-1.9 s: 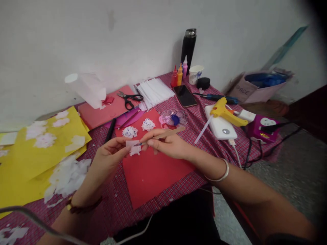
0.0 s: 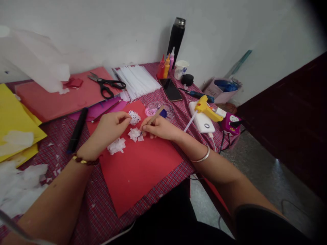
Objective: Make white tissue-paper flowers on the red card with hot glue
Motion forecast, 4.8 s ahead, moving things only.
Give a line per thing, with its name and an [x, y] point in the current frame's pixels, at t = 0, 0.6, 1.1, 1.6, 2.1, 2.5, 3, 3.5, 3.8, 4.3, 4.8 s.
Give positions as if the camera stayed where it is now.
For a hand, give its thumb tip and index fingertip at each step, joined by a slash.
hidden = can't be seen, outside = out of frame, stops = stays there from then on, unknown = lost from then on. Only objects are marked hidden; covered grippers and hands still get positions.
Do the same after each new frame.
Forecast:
thin wooden craft stick: [152, 119] [156, 115] [155, 116] [154, 117] [153, 119] [151, 120] [154, 123] [153, 123] [155, 121] [170, 107] [161, 110]
small white tissue piece: hidden hidden hidden hidden outside outside [110, 137] [121, 134] [123, 131] [140, 116] [142, 117]
left hand: [131, 120]/[131, 123] [130, 123]/[130, 129] [114, 134]/[125, 135] outside outside outside [116, 143]/[108, 130] [127, 141]/[121, 135] [125, 137]/[120, 132] [140, 117]/[137, 116] [141, 128]/[141, 120]
right hand: [142, 127]/[142, 131] [146, 115]/[146, 122] [146, 115]/[148, 123] [146, 118]/[146, 124] [144, 120]/[145, 126] [143, 121]/[142, 129] [140, 127]/[136, 128] [139, 128]/[136, 129] [140, 125]/[137, 127] [158, 100]/[151, 110] [154, 107]/[153, 111]

